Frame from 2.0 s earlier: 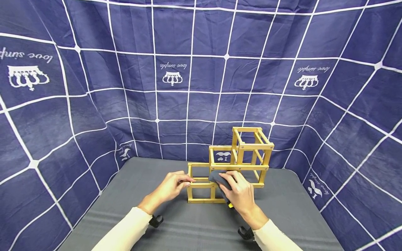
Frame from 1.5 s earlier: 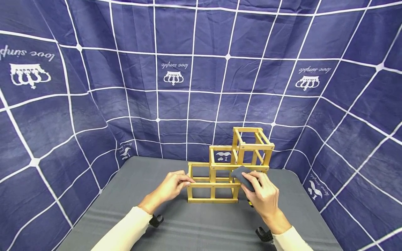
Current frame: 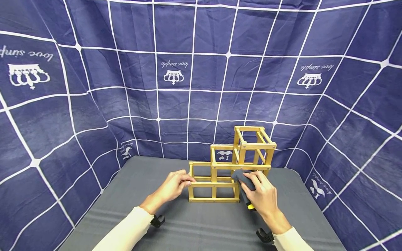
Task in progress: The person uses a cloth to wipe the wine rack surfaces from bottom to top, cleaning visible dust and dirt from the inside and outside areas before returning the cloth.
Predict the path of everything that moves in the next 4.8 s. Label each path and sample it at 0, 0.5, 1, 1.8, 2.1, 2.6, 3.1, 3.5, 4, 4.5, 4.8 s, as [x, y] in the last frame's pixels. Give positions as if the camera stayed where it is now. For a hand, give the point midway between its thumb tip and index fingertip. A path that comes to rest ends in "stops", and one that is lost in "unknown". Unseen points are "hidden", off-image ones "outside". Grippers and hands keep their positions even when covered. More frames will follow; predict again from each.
dark gray cleaning cloth with yellow tag: [244, 181] [235, 180] [217, 170] [223, 170] [237, 170] [261, 171] [278, 172] [259, 171] [246, 161] [246, 161] [246, 166]
right hand: [242, 180] [232, 177] [215, 171] [222, 170] [234, 171] [260, 171] [278, 171] [256, 171] [245, 159] [245, 158] [245, 166]

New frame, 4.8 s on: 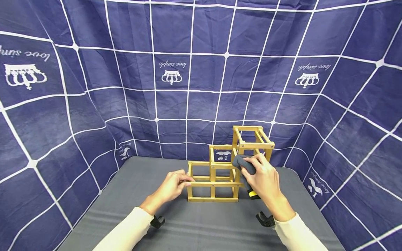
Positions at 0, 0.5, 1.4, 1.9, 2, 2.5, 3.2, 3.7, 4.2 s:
dark gray cleaning cloth with yellow tag: [244, 166] [250, 167] [274, 168] [276, 162] [276, 162] [276, 164] [273, 168] [265, 154] [248, 153]
right hand: [244, 166] [248, 166] [274, 166] [276, 158] [276, 158] [274, 159] [273, 164] [264, 148] [246, 149]

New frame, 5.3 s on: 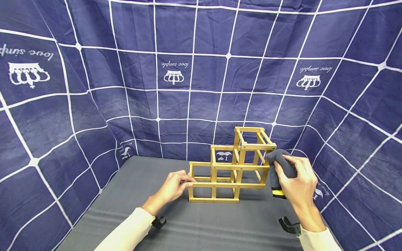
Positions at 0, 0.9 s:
dark gray cleaning cloth with yellow tag: [280, 164] [220, 207]
right hand: [281, 160] [216, 214]

